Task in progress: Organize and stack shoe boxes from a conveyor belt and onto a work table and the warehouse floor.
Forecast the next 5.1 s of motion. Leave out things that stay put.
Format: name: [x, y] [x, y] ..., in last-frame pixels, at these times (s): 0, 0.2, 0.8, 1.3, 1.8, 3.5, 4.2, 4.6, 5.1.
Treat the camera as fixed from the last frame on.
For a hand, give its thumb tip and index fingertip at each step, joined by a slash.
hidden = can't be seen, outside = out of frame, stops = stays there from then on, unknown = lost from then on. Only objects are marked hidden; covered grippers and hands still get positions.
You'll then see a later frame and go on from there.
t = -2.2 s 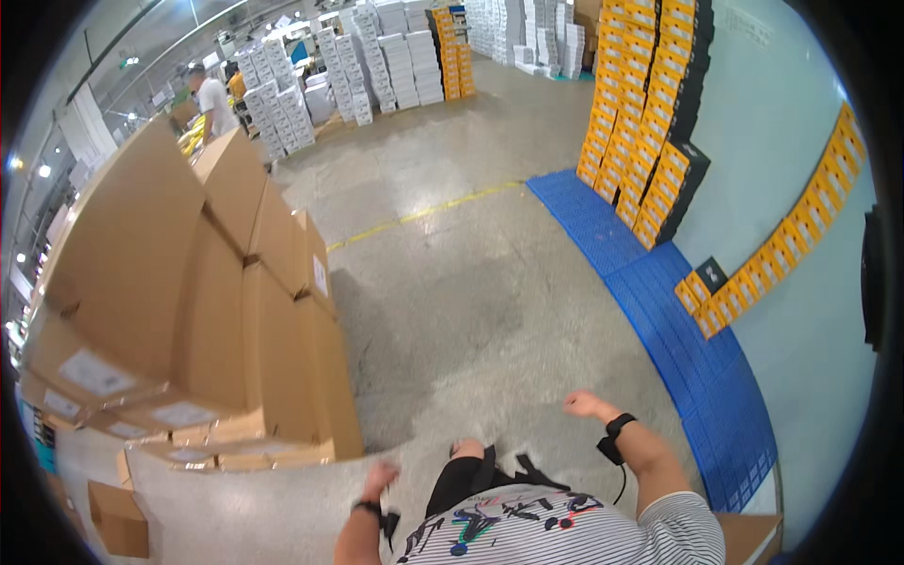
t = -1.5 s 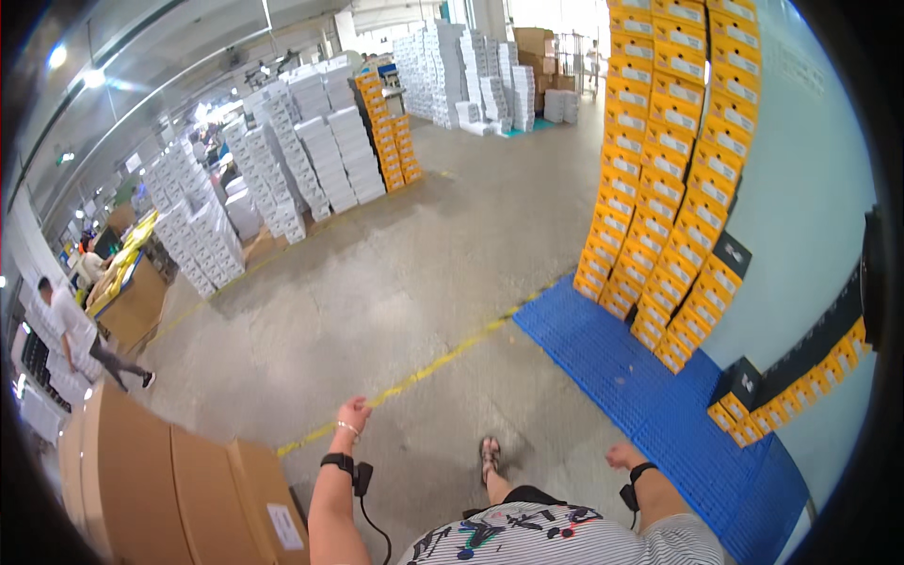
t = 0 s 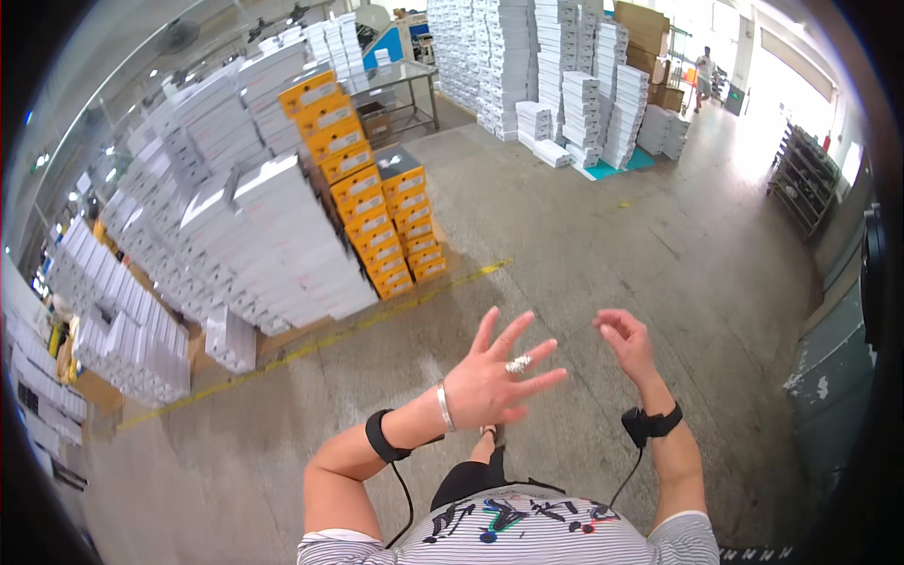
pair of white GEOX shoe boxes: hidden hidden [334, 86] [334, 86] [334, 86] [382, 69] [360, 54] stops
pair of white GEOX shoe boxes: hidden hidden hidden [325, 76] [325, 76] [328, 88] [341, 90] [352, 72] [362, 75]
left hand: [519, 408]/[559, 374] [534, 286]/[563, 261] [501, 127]/[509, 116] [437, 98]/[440, 90] [385, 153]/[381, 161] [327, 95]/[324, 102] [337, 97]/[337, 101] [343, 72]/[344, 76] [321, 92]/[316, 97]
right hand: [605, 337]/[602, 330] [559, 221]/[552, 206] [496, 108]/[490, 107] [449, 83]/[446, 83] [415, 86]/[415, 88] [402, 73]/[405, 70] [353, 88]/[353, 93] [359, 63]/[357, 69] [380, 75]/[381, 76]

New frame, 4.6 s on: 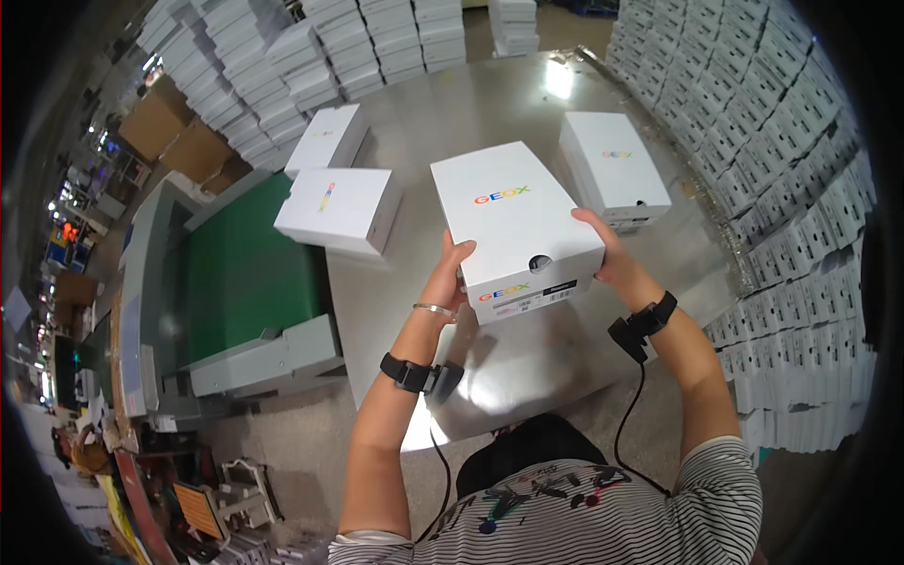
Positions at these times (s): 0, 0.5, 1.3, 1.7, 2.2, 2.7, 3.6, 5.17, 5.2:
pair of white GEOX shoe boxes: [514, 223] [525, 172] stops
pair of white GEOX shoe boxes: [338, 209] [337, 208] [462, 293] [441, 206] [618, 110] [626, 142] [618, 142] stops
pair of white GEOX shoe boxes: [328, 140] [328, 140] [328, 140] [328, 140] [328, 140] [321, 147] [448, 313] [506, 178] [505, 181]
left hand: [469, 243]/[464, 229] [346, 237]/[331, 248] [426, 325]/[428, 325] [399, 254]/[405, 237] [409, 195]/[385, 194] [318, 186]/[310, 201] [395, 383]/[392, 376] [435, 252]/[447, 235] [434, 259]/[447, 242]
right hand: [580, 212]/[553, 218] [617, 228]/[617, 225] [503, 335]/[500, 323] [516, 207]/[497, 212] [687, 143]/[676, 130] [709, 220]/[713, 215] [501, 329]/[496, 314] [649, 231]/[646, 234] [641, 232]/[638, 235]

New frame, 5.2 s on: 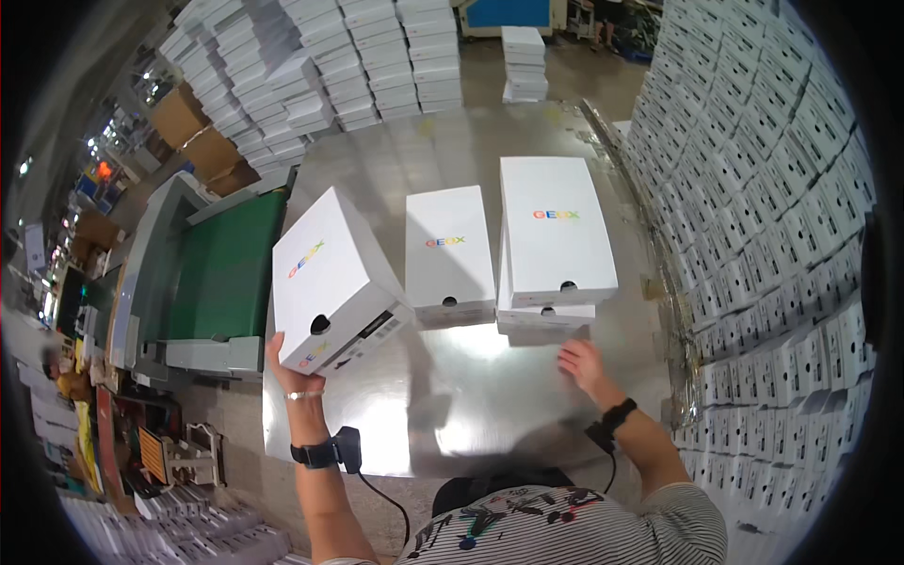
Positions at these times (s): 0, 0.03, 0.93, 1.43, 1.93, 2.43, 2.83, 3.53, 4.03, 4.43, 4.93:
pair of white GEOX shoe boxes: [333, 282] [335, 284] [721, 341] [758, 276] [721, 202] [659, 104] [601, 54] [517, 69] [498, 118] [481, 153] [481, 153]
left hand: [282, 327]/[302, 313] [283, 331]/[302, 318] [686, 379]/[683, 322] [760, 317]/[740, 280] [726, 214]/[708, 194] [665, 105]/[647, 95] [585, 65]/[569, 67] [554, 93]/[551, 105] [611, 82]/[617, 90] [601, 75]/[608, 87] [547, 115]/[545, 122]
right hand: [585, 330]/[583, 333] [573, 331]/[570, 332] [742, 373]/[729, 350] [776, 282]/[759, 284] [745, 204]/[730, 210] [693, 121]/[681, 121] [632, 56]/[622, 60] [526, 52]/[515, 53] [491, 78]/[478, 88] [507, 94]/[506, 99] [512, 71]/[517, 81]

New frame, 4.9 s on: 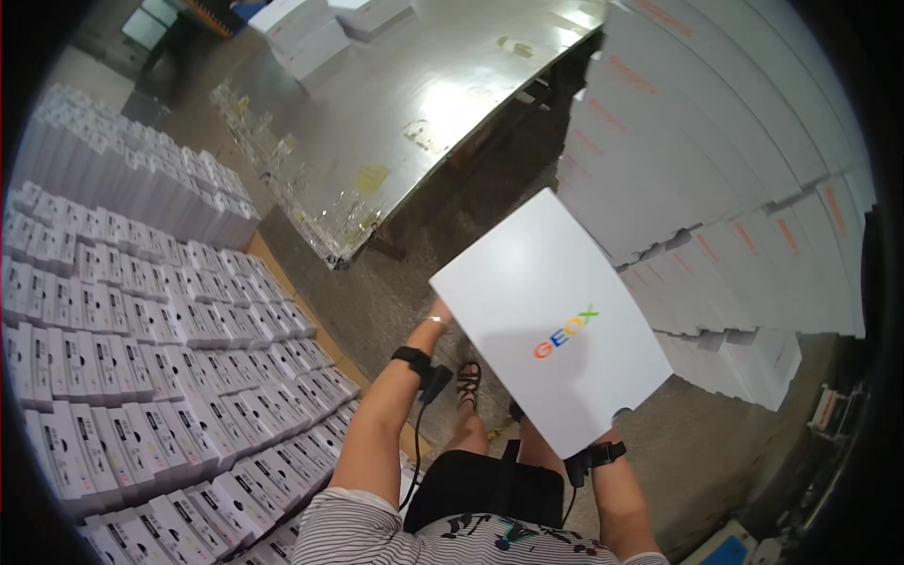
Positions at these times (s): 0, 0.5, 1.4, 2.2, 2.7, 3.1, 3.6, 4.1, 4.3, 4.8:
tall stack of white GEOX shoe boxes: [554, 322] [574, 312] [516, 297] [482, 270] [482, 270] [482, 270] hidden hidden hidden hidden
left hand: [469, 291]/[468, 281] [495, 254]/[515, 261] [443, 278]/[473, 259] [186, 235]/[186, 225] [174, 156]/[172, 152] [189, 109]/[190, 108] [220, 39]/[224, 37] [266, 24]/[271, 23] [277, 12]/[282, 11] outside

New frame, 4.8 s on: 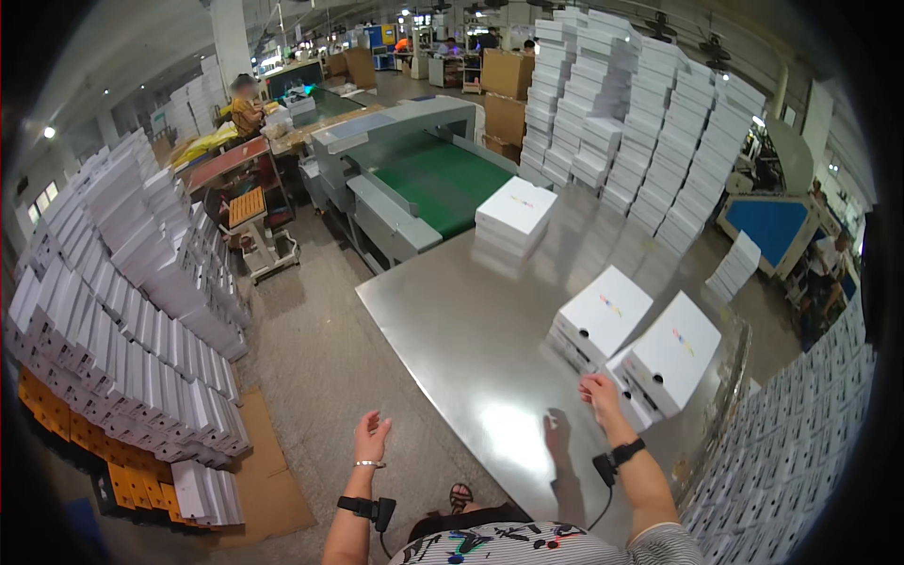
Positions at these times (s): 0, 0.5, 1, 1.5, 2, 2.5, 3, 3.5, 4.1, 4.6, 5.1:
white GEOX shoe box: [516, 208] [516, 208] [513, 230] [455, 295] [474, 286] [536, 255] [707, 313] [708, 328] [711, 338] [704, 325] [686, 327]
white GEOX shoe box: [508, 237] [508, 237] [483, 269] [466, 295] [442, 335] [537, 346] [657, 353] stops
left hand: [387, 423]/[376, 415] [355, 347]/[349, 344] [344, 279]/[342, 277] [415, 343]/[421, 326] [425, 278]/[439, 297] [435, 254]/[468, 240] [441, 329]/[446, 312] [395, 348]/[396, 339] [372, 363]/[372, 354] [384, 360]/[387, 351] [418, 344]/[426, 335]
right hand: [586, 379]/[584, 379] [532, 247]/[536, 252] [507, 267]/[505, 275] [488, 318]/[507, 332] [506, 307]/[501, 325] [548, 342]/[562, 330] [722, 377]/[730, 367] [695, 403]/[700, 404] [658, 388]/[647, 396] [681, 352]/[666, 359] [662, 355]/[657, 358]

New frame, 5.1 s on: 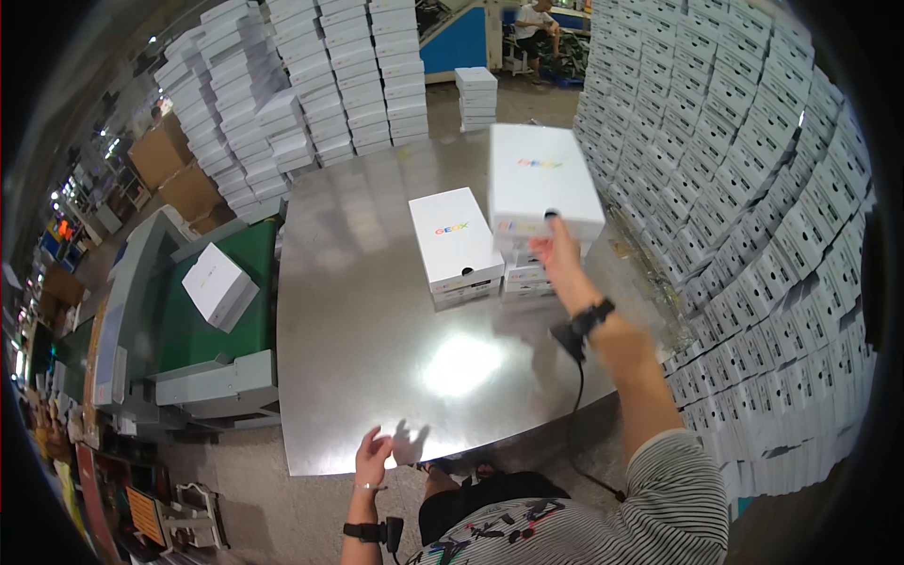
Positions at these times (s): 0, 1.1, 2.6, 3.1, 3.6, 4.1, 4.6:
white GEOX shoe box: [542, 179] [384, 371] [538, 200] stops
white GEOX shoe box: [525, 246] [564, 209] hidden hidden hidden hidden hidden
pair of white GEOX shoe boxes: [219, 287] [219, 287] [285, 256] [327, 336] [322, 339] [388, 242] [562, 158]
left hand: [390, 443]/[379, 428] [360, 439]/[364, 417] [334, 272]/[341, 256] [263, 393]/[248, 377] [295, 386]/[304, 381] [314, 314]/[317, 279] [416, 403]/[392, 371]
right hand: [551, 217]/[546, 222] [590, 253]/[582, 251] [575, 398]/[575, 395] [479, 342]/[479, 340] [368, 341]/[362, 342] [473, 251]/[456, 250] [627, 195]/[621, 179]

